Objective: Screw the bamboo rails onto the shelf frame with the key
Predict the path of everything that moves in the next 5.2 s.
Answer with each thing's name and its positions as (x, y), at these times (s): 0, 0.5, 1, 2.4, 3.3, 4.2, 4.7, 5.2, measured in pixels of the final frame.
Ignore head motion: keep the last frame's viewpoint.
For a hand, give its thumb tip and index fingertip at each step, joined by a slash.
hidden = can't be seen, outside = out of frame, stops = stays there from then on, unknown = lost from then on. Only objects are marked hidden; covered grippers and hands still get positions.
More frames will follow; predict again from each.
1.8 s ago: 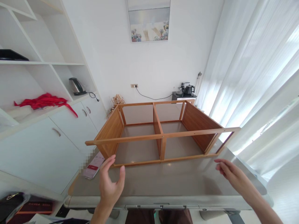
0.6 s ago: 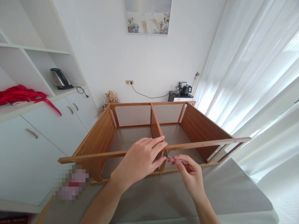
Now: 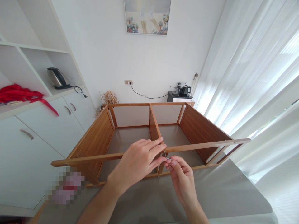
small metal hex key: (167, 158) (166, 157) (167, 156) (170, 155) (160, 157) (171, 156) (165, 151) (166, 157)
left hand: (165, 159)/(166, 147) (167, 159)/(166, 147) (167, 158)/(166, 146) (167, 157)/(166, 147) (149, 155)/(160, 142) (157, 154)/(165, 145) (154, 154)/(163, 146) (155, 154)/(164, 143)
right hand: (173, 161)/(171, 159) (172, 162)/(171, 159) (171, 162)/(170, 158) (176, 156)/(178, 152) (164, 155)/(163, 154) (174, 159)/(174, 157) (164, 158)/(162, 152) (162, 168)/(156, 162)

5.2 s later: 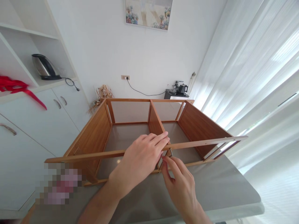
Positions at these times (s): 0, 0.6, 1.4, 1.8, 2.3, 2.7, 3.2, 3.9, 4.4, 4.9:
small metal hex key: (171, 154) (173, 152) hidden hidden hidden (175, 143) (176, 154) hidden hidden hidden
left hand: (160, 150)/(170, 140) (164, 150)/(169, 140) (166, 153)/(173, 142) (166, 153)/(172, 143) (167, 154)/(171, 144) (167, 155)/(171, 144) (168, 156)/(171, 144) (170, 152)/(172, 145) stops
right hand: (166, 165)/(161, 159) (183, 156)/(179, 152) (171, 151)/(172, 157) (176, 156)/(171, 155) (172, 161)/(168, 158) (177, 157)/(172, 155) (176, 156)/(180, 142) (171, 164)/(166, 158) (172, 153)/(170, 150) (171, 154)/(170, 161)

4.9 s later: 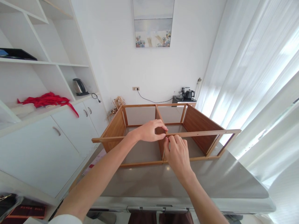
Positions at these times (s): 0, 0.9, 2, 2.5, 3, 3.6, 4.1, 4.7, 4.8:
small metal hex key: hidden (170, 142) (173, 144) (174, 147) (175, 150) (207, 155) (224, 157) stops
right hand: (168, 138)/(168, 144) (168, 138)/(167, 140) (169, 137)/(169, 140) (170, 137)/(169, 142) (173, 144)/(174, 149) (231, 161)/(231, 160) (228, 159)/(226, 158) (228, 155)/(226, 156) (228, 156)/(226, 155)

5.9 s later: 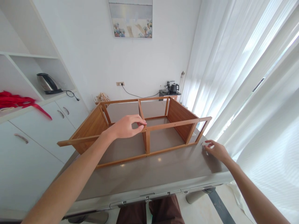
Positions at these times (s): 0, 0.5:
left hand: (144, 127)/(147, 126) (174, 126)/(170, 121)

